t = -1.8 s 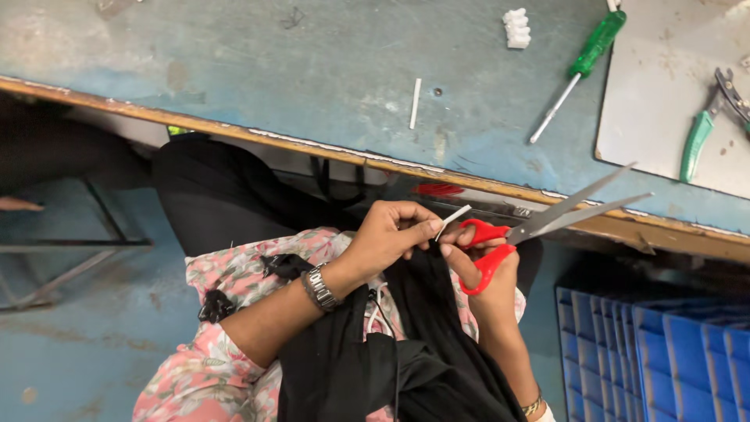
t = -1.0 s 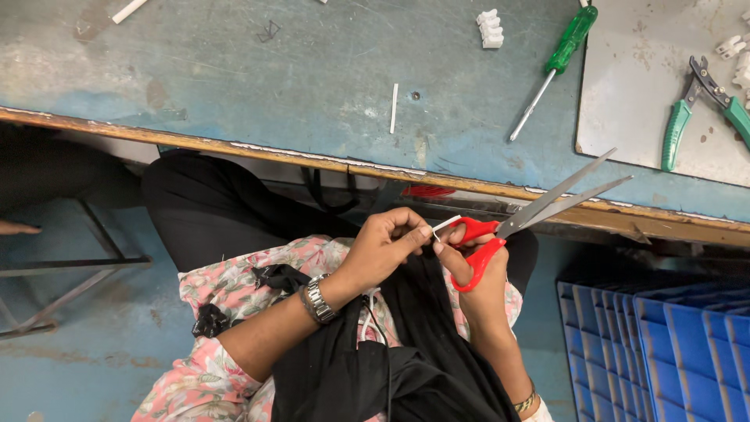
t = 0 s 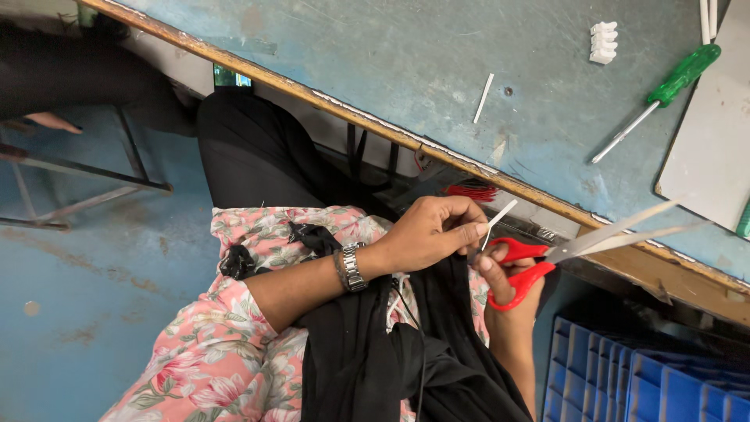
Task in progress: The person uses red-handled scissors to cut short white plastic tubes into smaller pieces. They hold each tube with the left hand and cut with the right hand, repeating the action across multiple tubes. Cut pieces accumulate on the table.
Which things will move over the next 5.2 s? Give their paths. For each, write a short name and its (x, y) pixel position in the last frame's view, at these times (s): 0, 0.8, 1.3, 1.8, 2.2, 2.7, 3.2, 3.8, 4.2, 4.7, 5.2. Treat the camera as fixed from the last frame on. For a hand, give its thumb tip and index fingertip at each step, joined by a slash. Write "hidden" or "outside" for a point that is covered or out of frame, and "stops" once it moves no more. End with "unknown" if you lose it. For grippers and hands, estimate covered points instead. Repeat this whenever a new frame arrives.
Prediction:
red-handled scissors: (562, 251) (466, 241) (447, 237) (454, 229) (458, 223) (462, 222) (460, 222) (454, 220) (454, 220) (459, 223) (476, 226)
short white plastic tube: (496, 219) (488, 198) (473, 183) (479, 183) (482, 188) (476, 198) (468, 200) (461, 205) (460, 205) (467, 202) (483, 203)
left hand: (483, 228)/(482, 237) (476, 213)/(473, 214) (463, 195)/(461, 197) (468, 192)/(465, 191) (469, 197)/(465, 195) (467, 205)/(465, 208) (462, 208)/(459, 208) (453, 211)/(452, 212) (453, 212)/(449, 216) (459, 213)/(452, 217) (472, 217)/(468, 219)
right hand: (481, 262)/(497, 256) (446, 294)/(428, 252) (428, 292)/(417, 247) (424, 280)/(422, 244) (423, 269)/(428, 246) (426, 266)/(430, 251) (430, 268)/(433, 261) (424, 269)/(429, 260) (425, 270)/(427, 258) (431, 271)/(431, 254) (453, 273)/(440, 252)

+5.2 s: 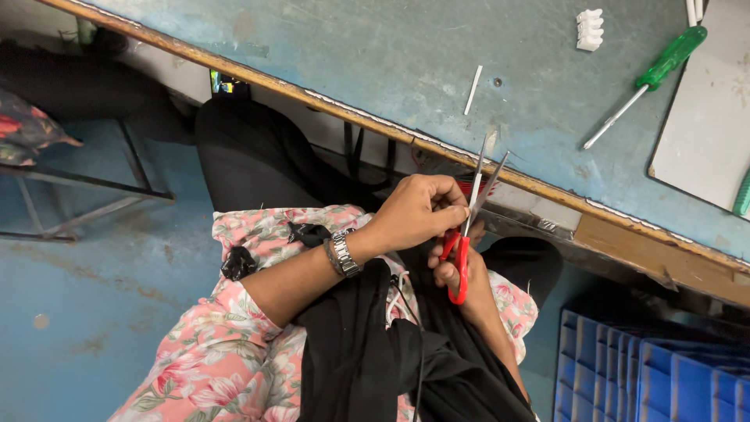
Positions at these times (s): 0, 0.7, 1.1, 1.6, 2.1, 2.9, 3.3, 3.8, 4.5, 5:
red-handled scissors: (469, 222) (470, 221) (450, 226) (448, 231) (456, 235) (456, 231) (452, 232) (456, 228) (454, 223) (453, 223)
short white plastic tube: (473, 197) (475, 195) (457, 198) (456, 203) (465, 207) (463, 203) (461, 202) (467, 198) (462, 194) (461, 195)
left hand: (463, 211)/(459, 214) (465, 211)/(461, 214) (450, 214)/(446, 218) (449, 217)/(443, 221) (456, 220)/(452, 227) (456, 219)/(452, 225) (452, 217)/(449, 223) (454, 202)/(457, 200) (457, 201)/(455, 205) (455, 202)/(454, 206)
right hand: (447, 268)/(435, 249) (448, 268)/(435, 251) (425, 271)/(421, 244) (432, 280)/(418, 244) (450, 289)/(421, 257) (442, 287)/(425, 257) (436, 286)/(425, 258) (437, 281)/(429, 262) stops

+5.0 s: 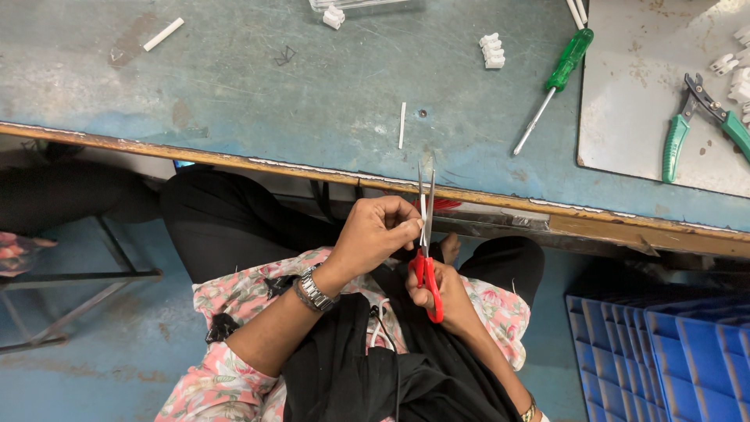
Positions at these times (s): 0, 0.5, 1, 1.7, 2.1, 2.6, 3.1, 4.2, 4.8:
left hand: (418, 223)/(419, 227) (418, 224)/(417, 228) (419, 223)/(418, 227) (424, 221)/(424, 225) (417, 221)/(416, 226) (407, 212)/(409, 215) stops

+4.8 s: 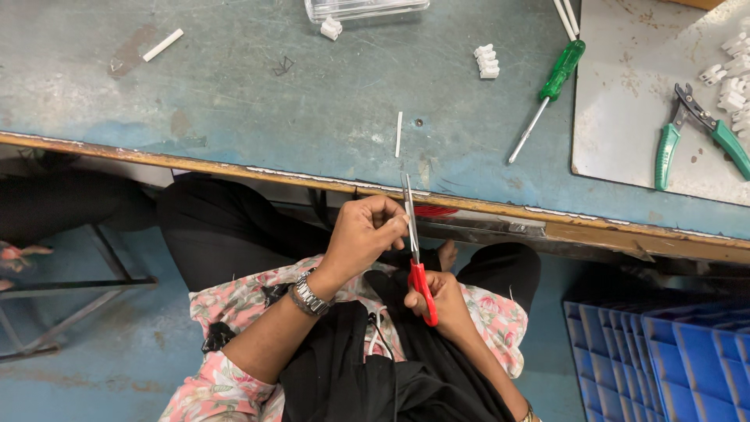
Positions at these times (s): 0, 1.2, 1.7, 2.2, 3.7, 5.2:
red-handled scissors: (415, 249) (417, 248) (472, 252) (527, 244) (543, 253) (446, 290)
short white plastic tube: (409, 218) (410, 228) (414, 235) (447, 262) (441, 250) (422, 218)
left hand: (403, 219)/(405, 222) (409, 227)/(409, 228) (407, 226)/(408, 230) (440, 256)/(445, 258) (439, 265)/(447, 269) (411, 235)/(416, 233)
right hand: (404, 299)/(417, 302) (406, 298)/(414, 300) (444, 301)/(427, 267) (453, 276)/(461, 259) (464, 256)/(474, 257) (469, 343)/(453, 347)

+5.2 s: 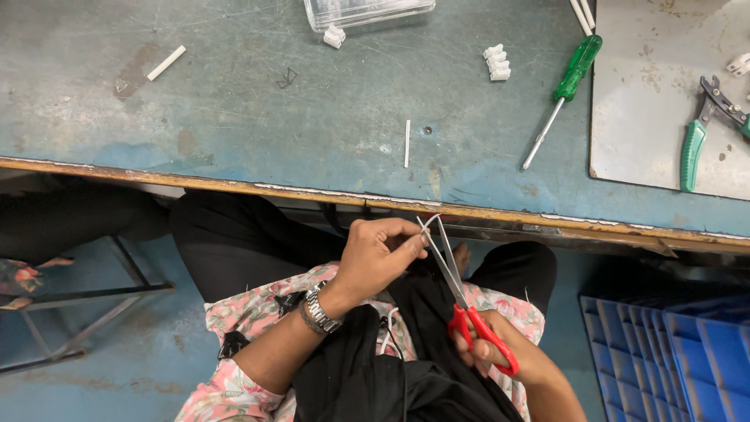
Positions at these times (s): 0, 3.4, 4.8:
red-handled scissors: (457, 293) hidden (545, 251)
short white plastic tube: (431, 222) hidden (426, 251)
left hand: (421, 239)/(426, 236) (462, 224)/(472, 185) (424, 257)/(431, 253)
right hand: (482, 347)/(466, 349) (421, 224)/(430, 212) (458, 275)/(471, 259)

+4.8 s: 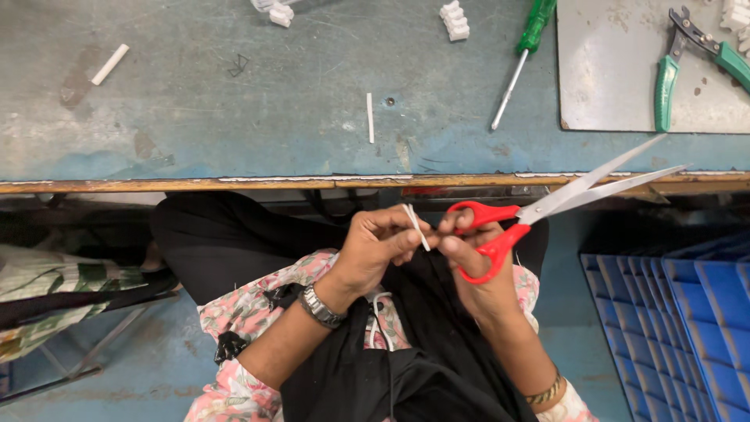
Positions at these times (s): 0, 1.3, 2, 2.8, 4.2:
red-handled scissors: (536, 212) (418, 259) (399, 253) (434, 253) (430, 252)
short white plastic tube: (416, 227) (382, 199) (372, 200) (404, 194) (401, 193)
left hand: (415, 233)/(421, 229) (378, 210)/(392, 203) (375, 210)/(381, 206) (404, 206)/(415, 205) (402, 205)/(409, 209)
right hand: (450, 248)/(462, 231) (428, 318)/(426, 308) (410, 315)/(413, 308) (451, 317)/(440, 309) (444, 316)/(436, 302)

